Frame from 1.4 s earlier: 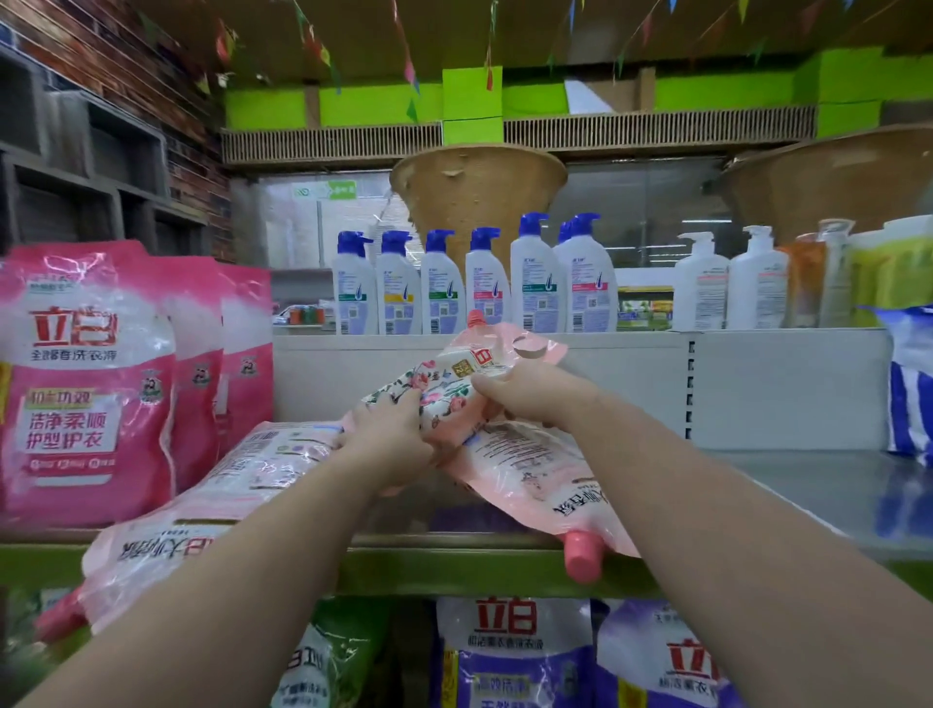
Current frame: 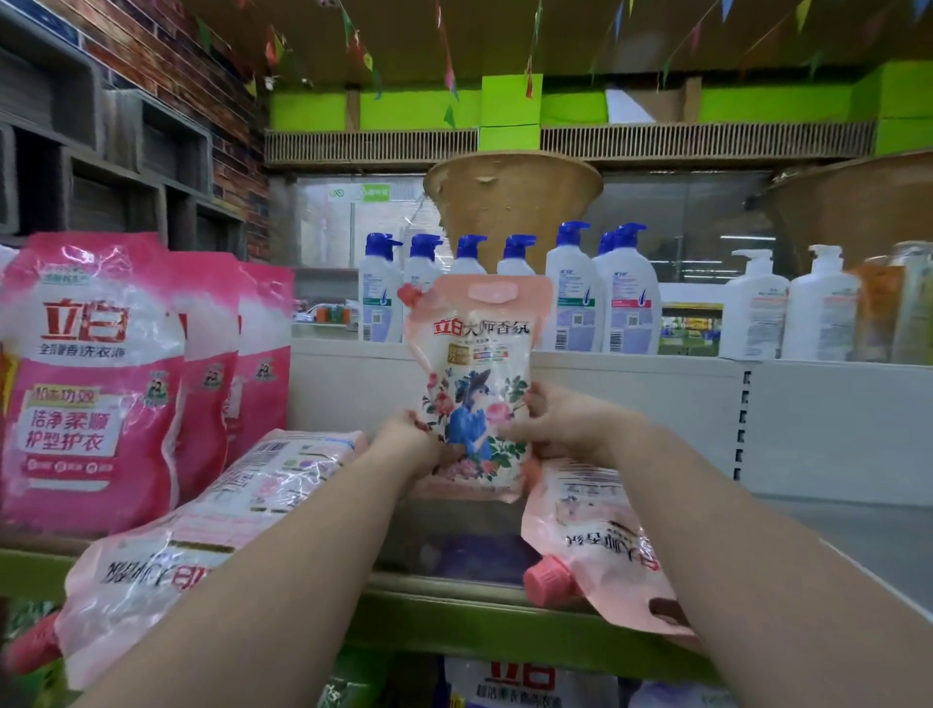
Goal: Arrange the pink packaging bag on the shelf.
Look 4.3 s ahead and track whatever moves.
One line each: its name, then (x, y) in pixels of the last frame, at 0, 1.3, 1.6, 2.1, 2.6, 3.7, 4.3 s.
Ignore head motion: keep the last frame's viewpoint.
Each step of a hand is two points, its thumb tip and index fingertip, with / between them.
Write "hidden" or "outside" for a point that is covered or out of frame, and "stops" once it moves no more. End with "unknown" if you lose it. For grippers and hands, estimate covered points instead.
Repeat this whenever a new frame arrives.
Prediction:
peach floral detergent pouch: (211, 526) (211, 526) (253, 550) (271, 527) (346, 479) (322, 393) (331, 392)
left hand: (469, 450)/(434, 431) (379, 416)/(360, 395) (295, 420)/(296, 407) (226, 445)/(283, 431) (235, 439)/(282, 411) (301, 368)/(295, 404) (272, 376)/(274, 388)
right hand: (492, 439)/(504, 399) (375, 450)/(374, 406) (329, 503)/(287, 430) (341, 481)/(290, 465) (388, 427)/(380, 441) (350, 380)/(377, 378) (352, 374)/(383, 372)

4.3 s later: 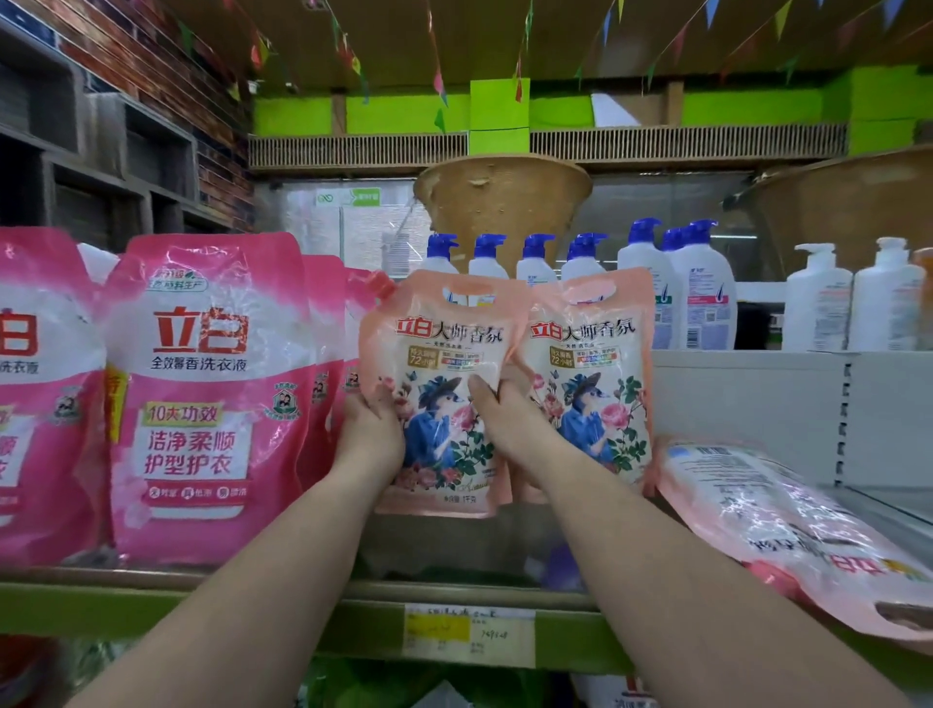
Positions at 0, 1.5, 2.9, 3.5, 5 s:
peach floral detergent pouch: (787, 528) (787, 528) (867, 412) (678, 399) (419, 396)
left hand: (375, 382)/(366, 395) (630, 500)/(630, 444) (831, 468)/(773, 461) (620, 452)/(598, 439) (408, 527)/(385, 421)
right hand: (467, 377)/(483, 374) (637, 445)/(639, 449) (846, 460)/(795, 419) (679, 474)/(663, 425) (454, 491)/(518, 409)

